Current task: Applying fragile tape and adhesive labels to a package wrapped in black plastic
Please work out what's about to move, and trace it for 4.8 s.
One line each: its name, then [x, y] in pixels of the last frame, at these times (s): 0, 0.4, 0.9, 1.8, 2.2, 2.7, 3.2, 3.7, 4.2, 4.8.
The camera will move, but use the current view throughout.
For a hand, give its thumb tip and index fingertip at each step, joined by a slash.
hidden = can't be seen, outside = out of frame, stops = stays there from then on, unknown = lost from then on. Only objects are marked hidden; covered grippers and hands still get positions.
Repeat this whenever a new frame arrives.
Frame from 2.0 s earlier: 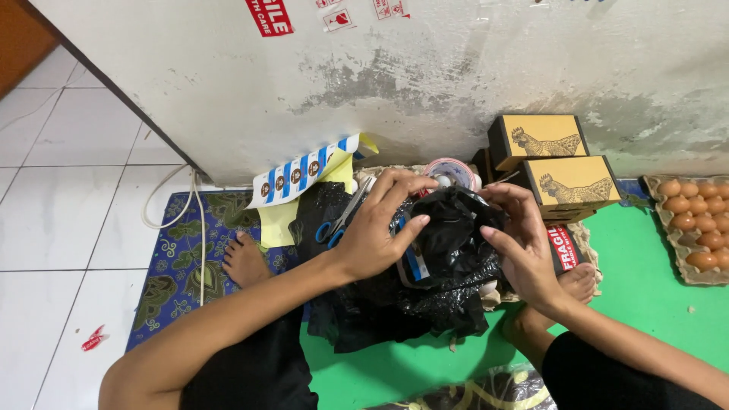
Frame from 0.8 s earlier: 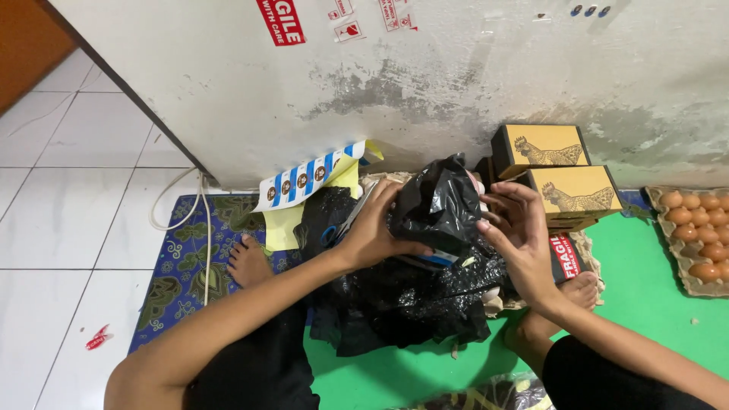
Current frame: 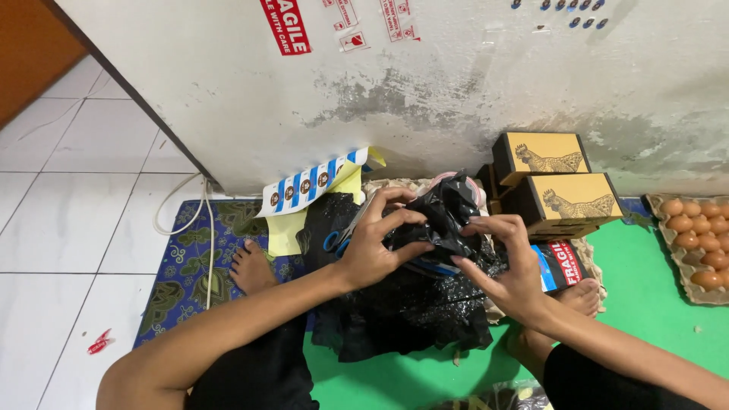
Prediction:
package wrapped in black plastic: [442, 230] [442, 238] [445, 238] [445, 242] [445, 243] [442, 246] [438, 246] [440, 245] [442, 246] [435, 244]
left hand: [435, 248]/[424, 221] [432, 234]/[421, 239] [432, 236]/[433, 204] [442, 240]/[443, 223] [439, 240]/[440, 238] [424, 229]/[418, 213] [414, 224]/[432, 225] [415, 220]/[432, 226] [437, 247]/[437, 225] [433, 239]/[435, 226]
right hand: [457, 258]/[475, 225] [460, 248]/[471, 225] [448, 252]/[462, 192] [453, 246]/[459, 197] [455, 246]/[458, 199] [455, 243]/[453, 214] [466, 247]/[445, 226] [447, 256]/[447, 228] [447, 256]/[445, 227] [450, 250]/[435, 237]

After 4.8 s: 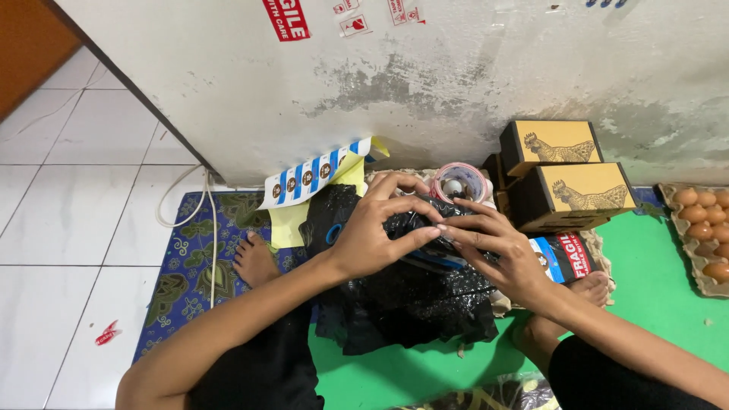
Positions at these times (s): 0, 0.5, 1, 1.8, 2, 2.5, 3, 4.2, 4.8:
left hand: [438, 232]/[440, 219] [430, 232]/[430, 221] [431, 242]/[433, 230] [429, 229]/[429, 225] [430, 230]/[430, 228] [429, 237]/[429, 223] [406, 209]/[404, 196] [434, 236]/[441, 237] [431, 231]/[440, 238]
right hand: [456, 243]/[440, 229] [458, 242]/[440, 230] [454, 241]/[437, 229] [457, 243]/[435, 230] [457, 243]/[437, 232] [453, 244]/[437, 232] [454, 241]/[439, 226] [454, 240]/[450, 231] [451, 243]/[445, 245]

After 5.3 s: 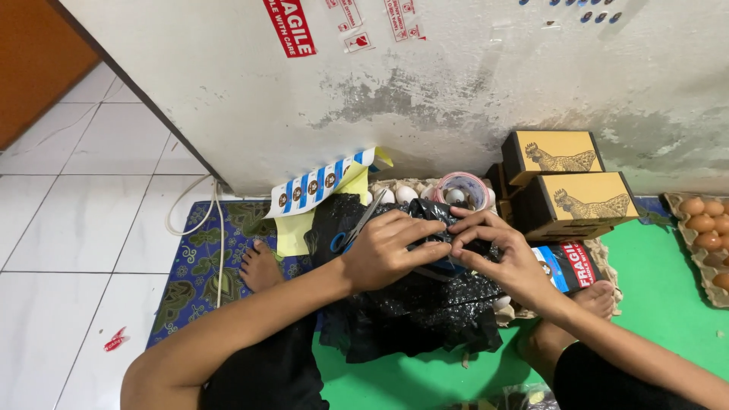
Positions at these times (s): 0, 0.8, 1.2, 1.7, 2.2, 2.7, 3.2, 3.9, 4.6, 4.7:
blue-handled scissors: [357, 227] [357, 227] [365, 218] [363, 218] [369, 218] [386, 220] [405, 225] stops
left hand: [438, 240]/[448, 246] [379, 208]/[377, 184] [343, 255]/[354, 224] [350, 252]/[352, 219] [352, 249]/[354, 227] [382, 242]/[388, 214] [371, 247]/[398, 226] [390, 251]/[397, 231] [397, 250]/[400, 229] [397, 249]/[399, 230]
right hand: [454, 256]/[451, 255] [459, 238]/[454, 233] [460, 239]/[457, 213] [461, 240]/[457, 208] [459, 244]/[459, 206] [461, 244]/[461, 202] [454, 251]/[448, 224] [454, 250]/[449, 218] [448, 253]/[443, 225] [450, 254]/[444, 225]

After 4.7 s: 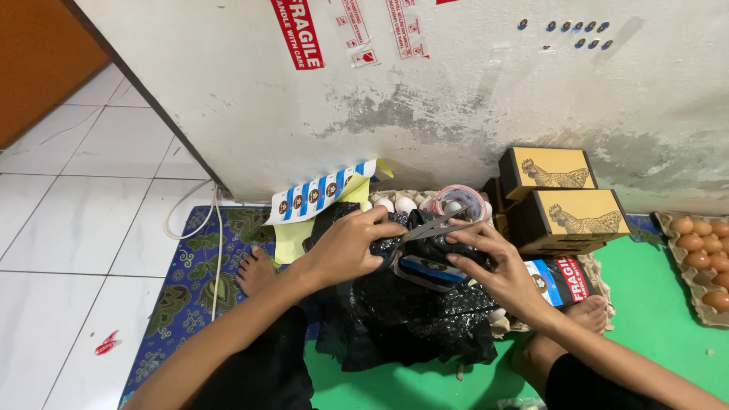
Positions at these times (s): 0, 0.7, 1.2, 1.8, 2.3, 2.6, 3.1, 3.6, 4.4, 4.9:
blue-handled scissors: [407, 236] [405, 237] [406, 236] [412, 248] [411, 247] [408, 229] [415, 253] [422, 265] [371, 248] [373, 247]
left hand: [398, 257]/[401, 239] [389, 255]/[398, 237] [385, 254]/[398, 239] [372, 257]/[407, 246] [372, 258]/[405, 246] [369, 248]/[401, 231] [403, 281]/[411, 261] [409, 295]/[413, 274] [362, 265]/[364, 257] [368, 258]/[372, 255]
right hand: [450, 264]/[445, 235] [450, 262]/[445, 232] [451, 259]/[447, 233] [452, 252]/[448, 239] [452, 249]/[449, 241] [450, 253]/[451, 237] [464, 242]/[459, 222] [464, 243]/[456, 218] [464, 271]/[477, 219] [466, 275]/[481, 226]

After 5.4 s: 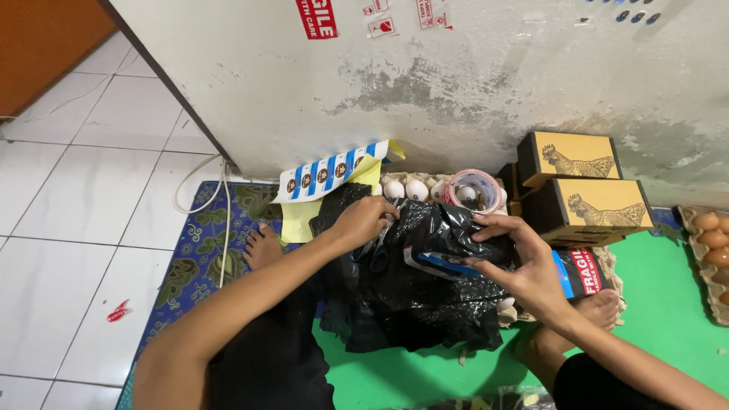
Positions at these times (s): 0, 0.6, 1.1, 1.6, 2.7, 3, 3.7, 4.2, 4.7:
left hand: [386, 223]/[394, 219] [393, 215]/[390, 215] [390, 207]/[389, 206] [389, 203]/[391, 205] [471, 216]/[470, 216] [469, 218]/[471, 220] [464, 235]/[467, 239] [460, 243]/[463, 243] [453, 248]/[458, 249]
right hand: [467, 266]/[479, 219] [465, 266]/[474, 222] [466, 266]/[474, 221] [464, 268]/[471, 224] [460, 254]/[469, 221] [465, 247]/[472, 220] stops

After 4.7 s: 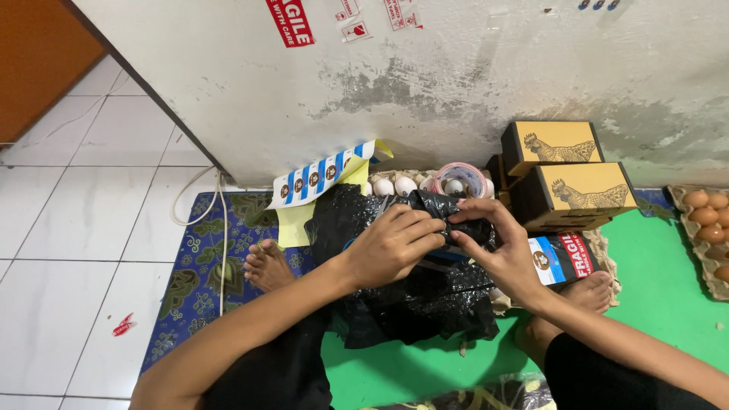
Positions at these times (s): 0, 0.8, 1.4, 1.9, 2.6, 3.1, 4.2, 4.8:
package wrapped in black plastic: [449, 229] [446, 228] [445, 230] [444, 230] [441, 229] [436, 228] [457, 238] [580, 249]
left hand: [436, 238]/[442, 238] [436, 249]/[438, 231] [430, 240]/[424, 232] [431, 239]/[430, 233] [410, 235]/[421, 204] [400, 233]/[417, 192] [434, 254]/[428, 193] [405, 212]/[398, 183]
right hand: [449, 236]/[456, 208] [449, 236]/[455, 209] [450, 235]/[457, 209] [452, 235]/[457, 209] [451, 234]/[458, 208] [454, 233]/[458, 208] [476, 262]/[504, 177] [613, 258]/[610, 258]

